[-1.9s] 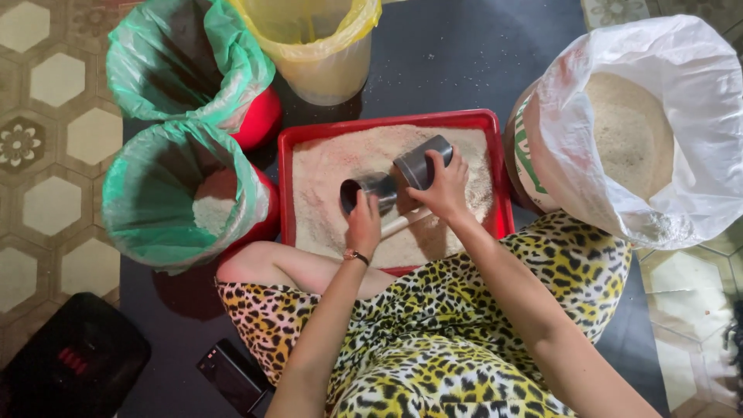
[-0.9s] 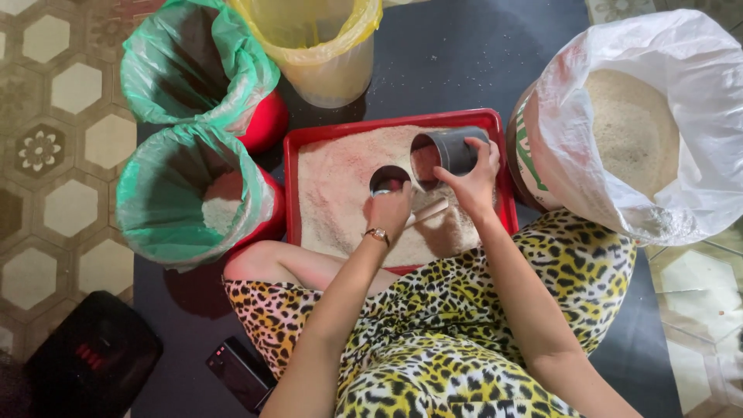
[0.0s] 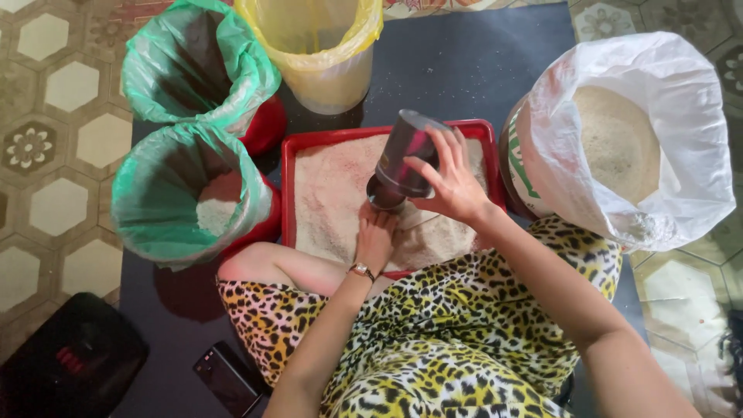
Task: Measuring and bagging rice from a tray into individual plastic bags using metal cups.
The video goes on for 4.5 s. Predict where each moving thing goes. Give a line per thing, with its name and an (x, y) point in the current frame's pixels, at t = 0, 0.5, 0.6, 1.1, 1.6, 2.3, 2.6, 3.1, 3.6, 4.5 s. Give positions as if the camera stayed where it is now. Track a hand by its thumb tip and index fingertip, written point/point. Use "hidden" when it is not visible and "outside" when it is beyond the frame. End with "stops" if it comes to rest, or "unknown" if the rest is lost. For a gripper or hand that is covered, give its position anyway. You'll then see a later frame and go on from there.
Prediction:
small shiny metal cup: (383, 195) (383, 195) (383, 195) (383, 195) (386, 193) (281, 224) (79, 311) (142, 255) (184, 224) (182, 228)
large dark metal cup: (411, 154) (437, 143) (447, 146) (448, 162) stops
pale leveling stick: (411, 219) (408, 219) (410, 217) (380, 163) (396, 227) stops
left hand: (395, 234)/(396, 222) (397, 236)/(393, 223) (394, 237)/(392, 222) (366, 185)/(365, 169) (401, 214)/(382, 170) (310, 236)/(248, 215) (133, 304)/(95, 297) (175, 248)/(101, 230) (207, 245)/(162, 200) (205, 249)/(161, 196)
right hand: (416, 197)/(405, 154) (428, 180)/(434, 132) (432, 176)/(447, 131) (431, 186)/(450, 146) (433, 189)/(449, 149) stops

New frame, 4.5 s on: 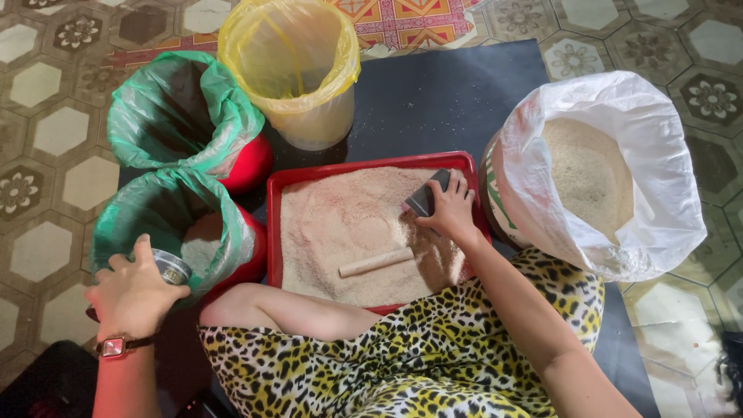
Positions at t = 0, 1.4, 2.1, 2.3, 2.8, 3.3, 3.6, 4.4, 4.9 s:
small shiny metal cup: (163, 272) (183, 249) (320, 211) (318, 216) (344, 225) (340, 224) (340, 224) (342, 222) (322, 210)
large dark metal cup: (427, 194) (430, 195) (432, 189) (425, 182) (391, 211) (420, 191) (429, 200) (418, 207) (401, 226)
pale leveling stick: (376, 262) (376, 262) (376, 262) (376, 262) (376, 262) (366, 258) (367, 251) (287, 230) (287, 230)
left hand: (186, 292)/(141, 241) (209, 266)/(155, 213) (340, 221)/(322, 200) (336, 218)/(329, 219) (368, 239)/(362, 239) (392, 253)/(387, 245) (395, 251)/(388, 237) (364, 244)/(353, 227) (337, 221)/(331, 215)
right hand: (417, 221)/(430, 182) (418, 222)/(432, 182) (421, 221)/(433, 175) (414, 216)/(426, 170) (398, 244)/(383, 205) (431, 226)/(410, 186) (434, 235)/(424, 189) (424, 246)/(412, 193) (409, 260)/(384, 228)

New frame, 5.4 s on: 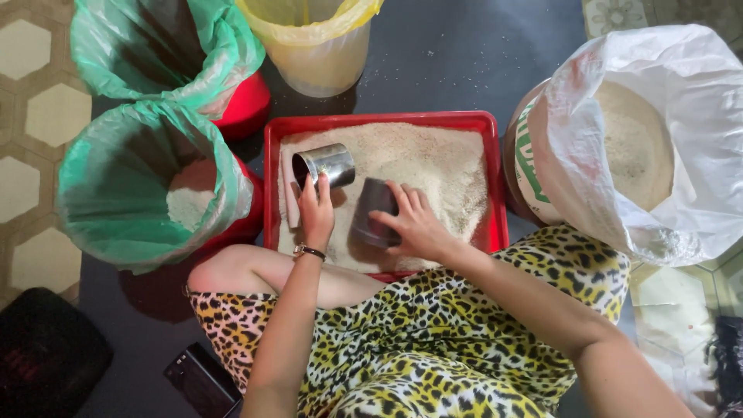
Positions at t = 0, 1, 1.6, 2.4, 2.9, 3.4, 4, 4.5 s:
small shiny metal cup: (324, 167) (353, 201) (372, 199) (385, 189) (372, 200) (372, 200) (372, 200) (378, 195)
large dark metal cup: (377, 212) (447, 171) (438, 184) (440, 159) (413, 162) (426, 157) (442, 167) (442, 171)
pale leveling stick: (289, 192) (289, 192) (289, 192) (289, 192) (289, 192) (295, 175) (386, 186) (395, 245)
left hand: (327, 176)/(324, 173) (357, 197)/(358, 200) (380, 199)/(372, 192) (394, 206)/(392, 202) (316, 179)/(302, 174) (303, 182)/(291, 182) (373, 188)/(377, 173) (380, 214)/(376, 202)
right hand: (391, 253)/(369, 212) (419, 191)/(450, 162) (418, 191)/(454, 167) (414, 190)/(453, 156) (394, 200)/(418, 163) (404, 194)/(433, 160) (417, 192)/(444, 158) (418, 194)/(444, 161)

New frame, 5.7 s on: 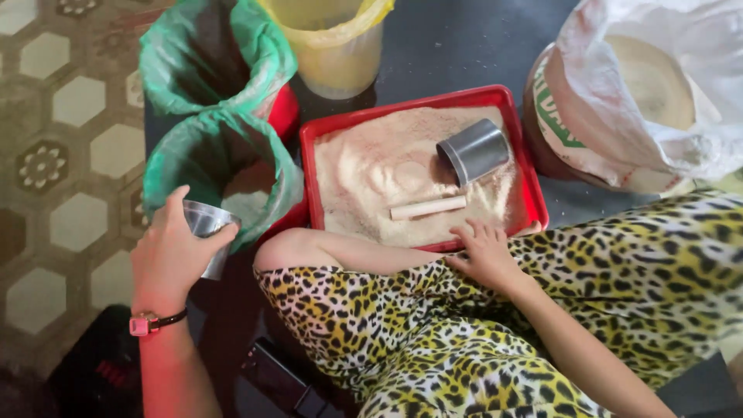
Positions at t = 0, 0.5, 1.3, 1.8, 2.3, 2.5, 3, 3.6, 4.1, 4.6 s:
small shiny metal cup: (207, 235) (221, 206) (223, 197) (191, 210) (333, 135) (397, 160) (402, 177) (393, 165) stops
pale leveling stick: (427, 208) (427, 208) (427, 208) (427, 208) (427, 208) (427, 208) (427, 208) (427, 208) (429, 214) (355, 166)
left hand: (234, 231)/(181, 191) (242, 225)/(210, 192) (242, 215)/(211, 181) (200, 211)/(193, 186) (358, 155)/(322, 95) (420, 174)/(382, 136) (422, 186)/(387, 165) (405, 195)/(396, 194) (400, 217)/(408, 210) (374, 185)/(352, 176)
right hand: (448, 260)/(454, 231) (491, 275)/(496, 285) (597, 248)/(632, 233) (502, 208)/(520, 209) (474, 246)/(474, 230) (467, 247)/(469, 233) (494, 212)/(504, 199) (529, 208)/(542, 189) (531, 213)/(542, 203) (528, 219)/(544, 194)

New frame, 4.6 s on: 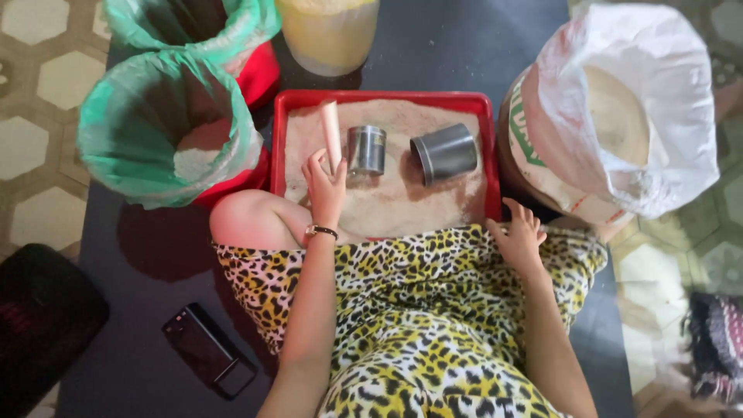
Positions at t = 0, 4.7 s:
pale leveling stick: (332, 137) (317, 154)
left hand: (349, 165)/(329, 152) (377, 174)/(364, 147)
right hand: (488, 224)/(506, 203) (456, 228)/(456, 211)

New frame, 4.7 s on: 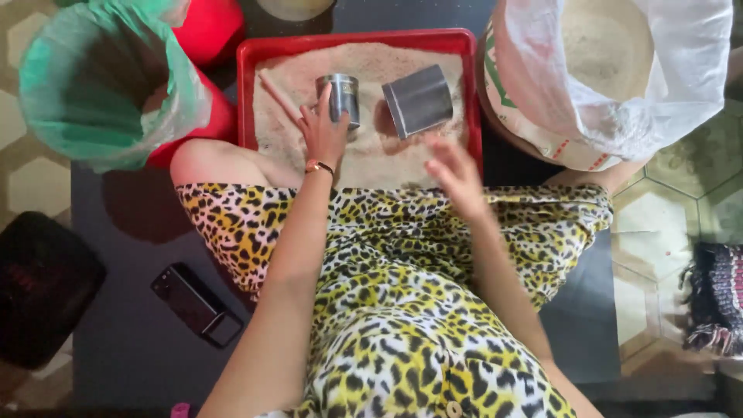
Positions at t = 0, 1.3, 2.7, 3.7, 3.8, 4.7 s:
small shiny metal cup: (340, 100) (324, 113) (341, 118) stops
large dark metal cup: (418, 101) (418, 101) (417, 102) (369, 66) (373, 68) (415, 122)
pale leveling stick: (282, 99) (282, 99) (282, 99) (275, 92) (276, 95) (298, 86)
left hand: (347, 117)/(330, 86) (352, 123)/(335, 122) (369, 132)/(364, 125) (302, 101)/(281, 104) (302, 101)/(280, 106) (311, 113)/(297, 108)
right hand: (423, 170)/(423, 153) (386, 152)/(401, 130) (408, 112)/(454, 92) (357, 117)/(372, 60) (362, 118)/(373, 65) (388, 154)/(403, 121)

